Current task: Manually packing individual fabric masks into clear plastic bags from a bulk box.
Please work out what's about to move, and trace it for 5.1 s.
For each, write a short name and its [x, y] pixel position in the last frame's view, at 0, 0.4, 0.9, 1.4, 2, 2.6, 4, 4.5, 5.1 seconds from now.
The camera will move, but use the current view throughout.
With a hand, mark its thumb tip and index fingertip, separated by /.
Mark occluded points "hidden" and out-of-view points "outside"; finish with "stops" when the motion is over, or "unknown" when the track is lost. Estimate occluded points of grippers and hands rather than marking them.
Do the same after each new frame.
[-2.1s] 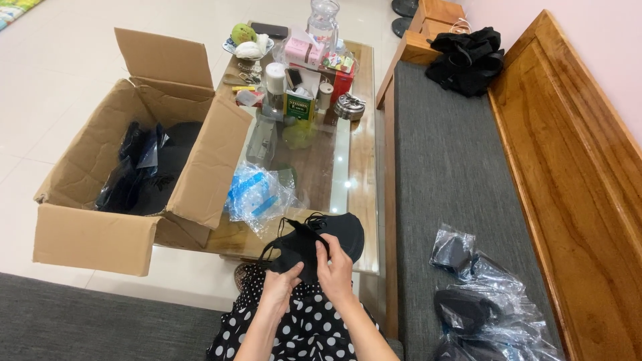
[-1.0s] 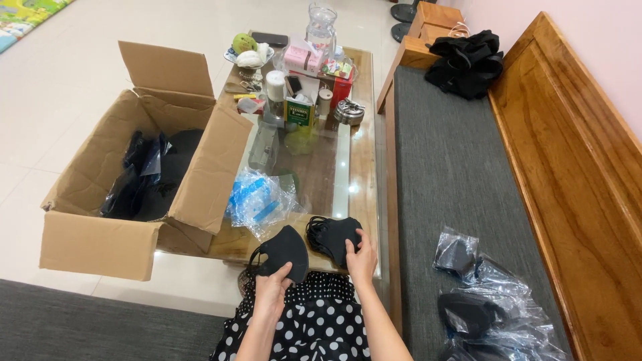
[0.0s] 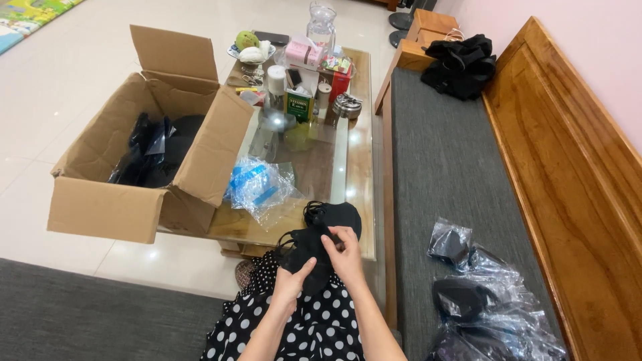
black fabric mask: [314, 246] [305, 250] [339, 219] [339, 220] [338, 219] [340, 217] [340, 217] hidden hidden
black fabric mask: hidden hidden hidden hidden hidden hidden [304, 244] [338, 221] [338, 221]
left hand: [315, 258]/[307, 246] [308, 261]/[305, 256] [300, 267]/[299, 264] [299, 268]/[274, 284] [303, 267]/[278, 285] [305, 260]/[279, 279] [306, 264]/[286, 282] [298, 267]/[274, 285] [303, 267]/[279, 283]
right hand: [324, 238]/[326, 230] [319, 268]/[317, 262] [337, 234]/[334, 228] [350, 230]/[361, 221] [346, 233]/[353, 217] [343, 231]/[338, 224] [320, 249]/[315, 241] [349, 230]/[357, 222] [348, 233]/[352, 223]

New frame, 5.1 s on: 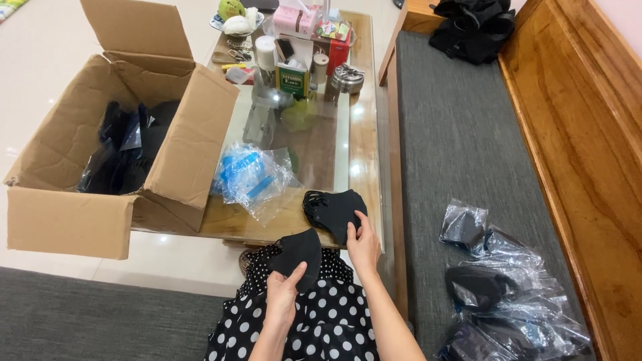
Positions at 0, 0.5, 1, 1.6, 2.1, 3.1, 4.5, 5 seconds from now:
stack of black fabric masks: [334, 214] [334, 214] [334, 214] [334, 214] [336, 210] [332, 224] stops
black fabric mask: [298, 257] [299, 258] [296, 255] [338, 213] hidden hidden hidden hidden
left hand: [303, 264]/[278, 282] [304, 264]/[280, 283] [303, 262]/[279, 281] [304, 266]/[301, 256] [303, 265]/[301, 256] [318, 228]/[325, 187] [327, 236]/[336, 206] [324, 235]/[334, 208]
right hand: [351, 224]/[355, 212] [351, 223]/[355, 211] [311, 257]/[309, 256] [352, 215]/[354, 213] [343, 219]/[368, 202] [326, 231]/[346, 206] [334, 239]/[343, 212] [332, 237]/[349, 208]

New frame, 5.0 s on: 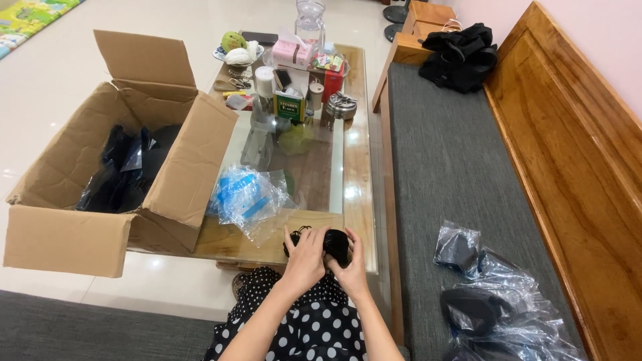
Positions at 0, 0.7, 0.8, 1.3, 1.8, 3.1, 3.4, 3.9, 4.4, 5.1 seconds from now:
stack of black fabric masks: [329, 246] [331, 244] [331, 244] [330, 245] [330, 245] [332, 246] [325, 252] [316, 256] [322, 260] [346, 251]
left hand: [320, 255]/[330, 228] [323, 256]/[335, 227] [323, 258]/[336, 225] [320, 258]/[338, 228] [321, 259]/[340, 226] [325, 253]/[317, 222] [300, 242]/[300, 229] [293, 243]/[317, 239] [308, 245]/[320, 247] [278, 229]/[261, 208]
right hand: [328, 257]/[345, 229] [337, 256]/[345, 231] [337, 258]/[346, 228] [340, 258]/[341, 232] [340, 256]/[343, 226] [340, 260]/[347, 248] [333, 265]/[333, 243] [324, 262]/[322, 246] [327, 265]/[327, 250] [350, 250]/[356, 252]

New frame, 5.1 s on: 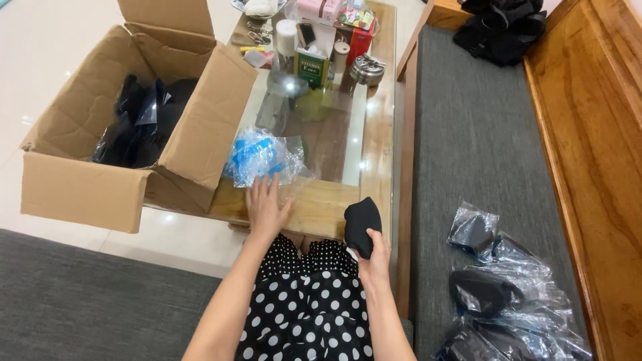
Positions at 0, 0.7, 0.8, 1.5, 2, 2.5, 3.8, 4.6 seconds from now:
stack of black fabric masks: [362, 227] [356, 234] [356, 233] [368, 234] [363, 235] [350, 228] [346, 228] [356, 221]
clear plastic bag with blue strip: [271, 162] [275, 166] [276, 168] [317, 199] [317, 200] [311, 197] [326, 194] [352, 217]
left hand: [293, 198]/[276, 175] [272, 183]/[273, 179] [268, 178]/[270, 175] [320, 218]/[319, 214] [321, 218]/[322, 214] [320, 211]/[318, 211] [342, 217]/[281, 196] [343, 234]/[343, 220]
right hand: [366, 226]/[371, 228] [363, 238]/[362, 238] [363, 238]/[363, 236] [374, 239]/[375, 234] [370, 241]/[382, 240] [346, 225]/[354, 221] [351, 227]/[351, 220] [362, 219]/[364, 214]

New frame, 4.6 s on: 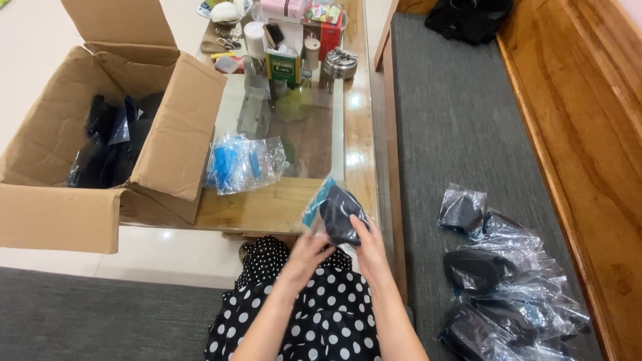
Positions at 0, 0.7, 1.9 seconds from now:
stack of black fabric masks: [341, 215] [311, 248] [441, 231]
clear plastic bag with blue strip: [335, 211] [315, 247] [441, 231]
left hand: [329, 229]/[329, 215] [305, 237]/[312, 232] [303, 256]/[311, 246]
right hand: [346, 212]/[348, 207] [332, 226]/[336, 211] [447, 224]/[463, 222]

